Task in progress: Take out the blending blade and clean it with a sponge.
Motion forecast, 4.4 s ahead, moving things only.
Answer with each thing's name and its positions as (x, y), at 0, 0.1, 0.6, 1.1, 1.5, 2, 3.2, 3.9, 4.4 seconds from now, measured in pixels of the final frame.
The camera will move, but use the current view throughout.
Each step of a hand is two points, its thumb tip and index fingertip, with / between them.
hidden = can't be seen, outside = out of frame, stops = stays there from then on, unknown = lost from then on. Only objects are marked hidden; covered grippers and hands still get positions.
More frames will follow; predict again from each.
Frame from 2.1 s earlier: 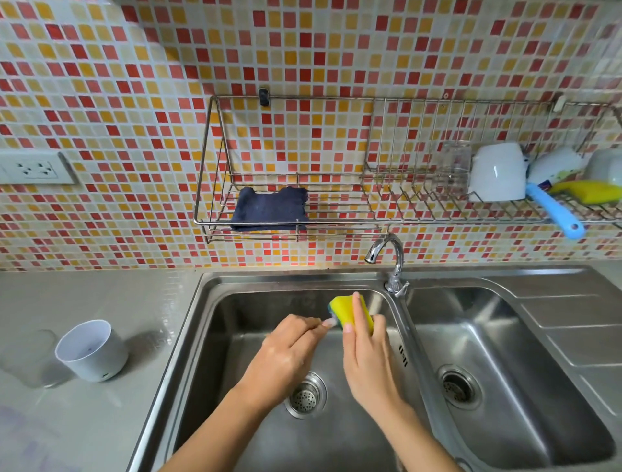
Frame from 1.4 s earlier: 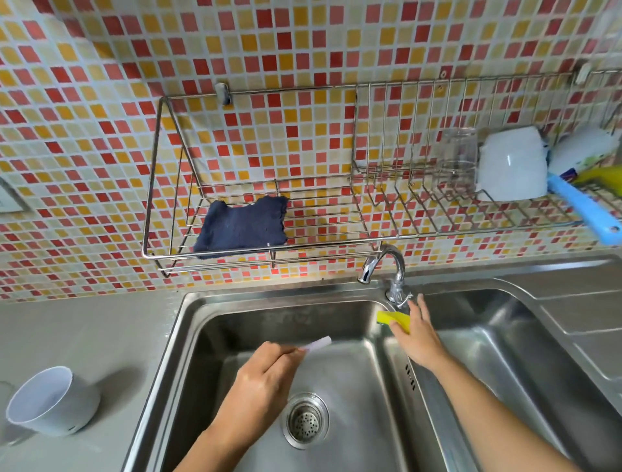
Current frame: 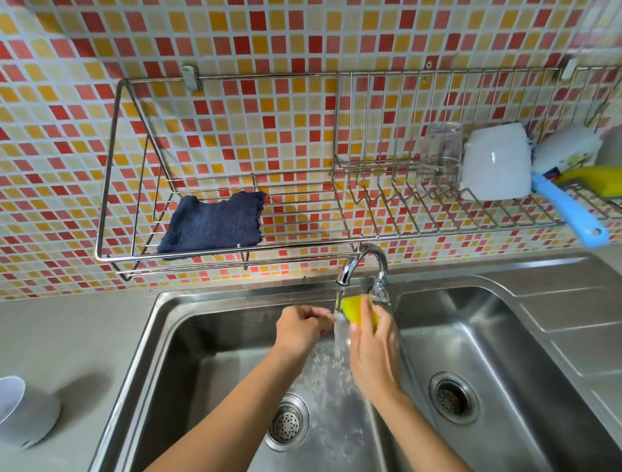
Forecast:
yellow sponge with green scouring side: (357, 309) (348, 314) (378, 317) (365, 301) (363, 302) (344, 304) (366, 295) (354, 301) (346, 297)
small white blending blade shaft: (335, 317) (331, 326) (342, 311) (337, 304) (341, 313) (333, 319) (342, 310) (335, 309) (338, 307)
left hand: (326, 324)/(331, 320) (329, 319)/(333, 317) (344, 307)/(349, 310) (337, 306)/(341, 308) (332, 315)/(340, 314) (329, 316)/(338, 315) (334, 318)/(334, 313) (333, 320)/(331, 319) (330, 310)/(331, 305)
right hand: (351, 324)/(365, 298) (349, 325)/(364, 299) (380, 330)/(391, 309) (367, 316)/(377, 286) (359, 317)/(369, 289) (353, 316)/(360, 284) (367, 306)/(378, 281) (359, 310)/(371, 283) (352, 305)/(364, 281)

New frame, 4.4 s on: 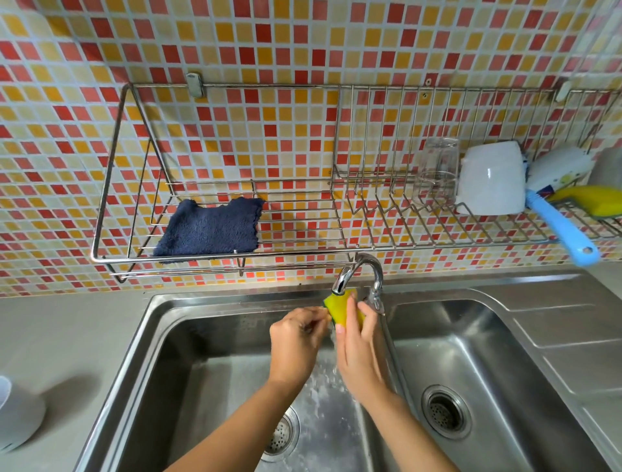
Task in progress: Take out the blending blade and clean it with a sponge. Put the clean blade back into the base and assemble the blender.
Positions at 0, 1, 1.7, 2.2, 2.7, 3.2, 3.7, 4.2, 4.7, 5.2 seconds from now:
yellow sponge with green scouring side: (340, 307) (371, 335) (377, 324) (367, 323) (343, 349) (345, 345) (294, 207) (286, 231) (295, 225) (295, 225)
small white blending blade shaft: (331, 316) (335, 314) (310, 329) (294, 330) (276, 350) (249, 348) (221, 350) (221, 357) (207, 404) outside
left hand: (324, 319)/(325, 314) (338, 335)/(344, 329) (314, 338)/(311, 315) (303, 335)/(290, 336) (285, 356)/(274, 357) (259, 353)/(248, 355) (226, 343)/(217, 340) (223, 350)/(210, 351) (199, 400)/(200, 392) outside
right hand: (346, 314)/(359, 291) (353, 324)/(357, 330) (367, 329)/(370, 302) (370, 336)/(365, 302) (335, 351)/(343, 370) (328, 327)/(321, 301) (275, 204)/(283, 177) (273, 215)/(271, 211) (258, 412)/(265, 378) (31, 445)/(78, 382)

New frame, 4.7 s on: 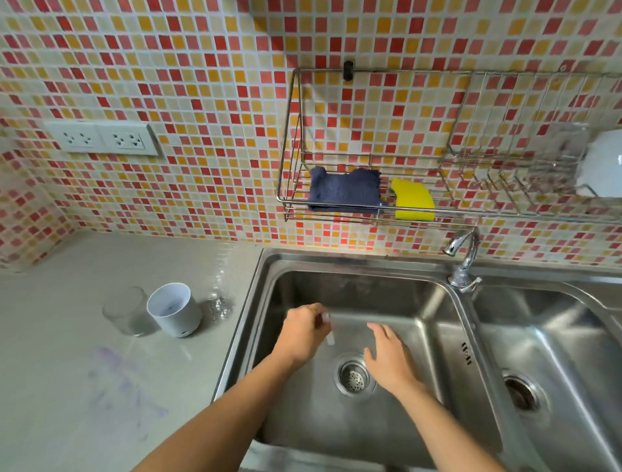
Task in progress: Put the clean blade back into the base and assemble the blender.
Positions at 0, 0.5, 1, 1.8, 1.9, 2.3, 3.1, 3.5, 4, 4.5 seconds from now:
small white blending blade shaft: (328, 327) (180, 278) (173, 304) (177, 301) (184, 294) (177, 298) hidden hidden hidden hidden
white cylindrical blender base: (175, 310) (175, 310) (182, 310) (182, 307) (187, 303) (207, 305) (161, 298) (165, 295) (163, 299) (163, 309)
clear plastic blender cup: (128, 311) (128, 311) (128, 311) (141, 309) (146, 308) (182, 318) (178, 332) (175, 331) (176, 333) hidden
left hand: (327, 320)/(326, 316) (173, 264)/(176, 263) (166, 288)/(174, 285) (124, 325)/(137, 275) (133, 326)/(138, 280) (170, 332)/(173, 292) (168, 331)/(171, 298) (162, 330)/(174, 295) (165, 335)/(173, 297) (126, 283)/(134, 245)
right hand: (363, 345)/(366, 321) (203, 332)/(227, 298) (152, 328)/(185, 294) (153, 331)/(189, 303) (156, 327)/(194, 300) (185, 328)/(216, 276) (144, 315)/(165, 272) (150, 315)/(172, 266) (145, 320)/(171, 281) (142, 285)/(176, 247)

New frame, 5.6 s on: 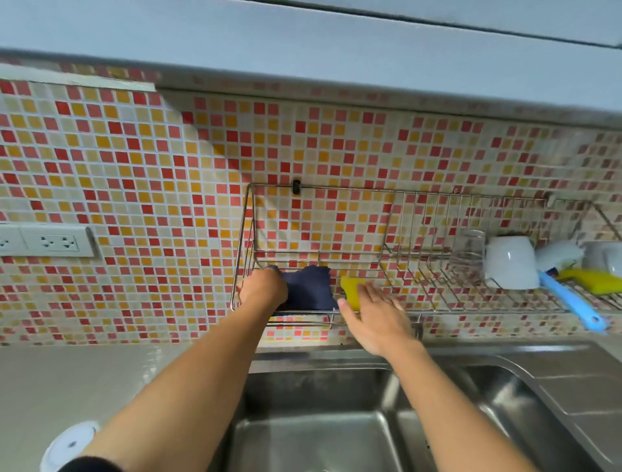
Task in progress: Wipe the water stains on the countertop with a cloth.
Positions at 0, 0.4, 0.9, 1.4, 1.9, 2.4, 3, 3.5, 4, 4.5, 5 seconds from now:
white cylindrical blender base: (72, 447) (72, 447) (72, 447) (72, 447) (72, 447) (72, 447) (72, 447) (72, 447) (76, 443) (87, 431) (122, 402)
dark blue cloth: (305, 289) (292, 275) outside outside outside outside outside outside outside outside (8, 430)
left hand: (275, 282)/(271, 276) (278, 242)/(289, 242) outside outside outside outside outside outside outside outside (25, 430)/(47, 411)
right hand: (343, 298)/(361, 279) (340, 303)/(356, 273) outside/(155, 420) outside outside outside outside outside outside/(123, 425) (69, 468)/(130, 416) (109, 433)/(160, 386)

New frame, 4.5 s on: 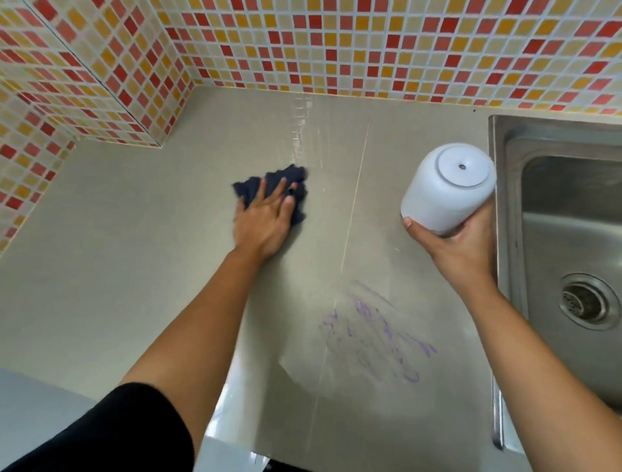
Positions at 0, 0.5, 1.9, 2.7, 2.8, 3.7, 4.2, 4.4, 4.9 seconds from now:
white cylindrical blender base: (448, 188) (517, 158) (553, 161) (514, 155) (476, 154) (423, 152) stops
dark blue cloth: (273, 195) (300, 173) (444, 217) (380, 212) (330, 172) (242, 326) (308, 343) (267, 316) (352, 380)
left hand: (289, 197)/(290, 179) (323, 175)/(321, 161) (428, 228)/(435, 220) (365, 210)/(379, 209) (330, 179)/(348, 177) (245, 338)/(258, 308) (309, 369)/(318, 334) (283, 329)/(280, 295) (370, 401)/(371, 357)
right hand: (404, 221)/(459, 180) (460, 195)/(539, 145) (491, 191)/(575, 153) (453, 184)/(524, 151) (428, 184)/(494, 149) (452, 282)/(487, 248) (476, 345)/(499, 302) (477, 342)/(500, 301) (488, 387)/(496, 330)

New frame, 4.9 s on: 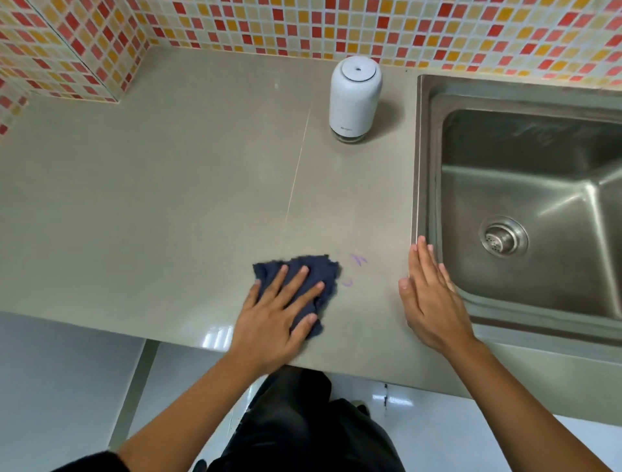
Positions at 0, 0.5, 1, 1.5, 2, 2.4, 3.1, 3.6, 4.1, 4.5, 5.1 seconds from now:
dark blue cloth: (297, 287) (323, 300) (354, 324) (351, 320) (355, 341) (289, 333) (179, 283) (131, 273) (180, 241) (264, 282) (311, 254)
left hand: (310, 300)/(314, 270) (336, 324)/(340, 292) (360, 342)/(361, 309) (373, 340)/(371, 303) (383, 367)/(380, 337) (287, 355)/(287, 326) (197, 289)/(192, 267) (142, 273)/(135, 254) (188, 256)/(194, 235) (270, 308)/(282, 285) (313, 280)/(324, 263)
right hand: (401, 278)/(413, 242) (413, 276)/(418, 241) (412, 278)/(417, 240) (419, 270)/(420, 236) (416, 265)/(415, 240) (404, 282)/(411, 247) (316, 319)/(325, 269) (304, 315)/(318, 273) (301, 312)/(319, 274) (307, 307)/(325, 270) (390, 266)/(416, 235)

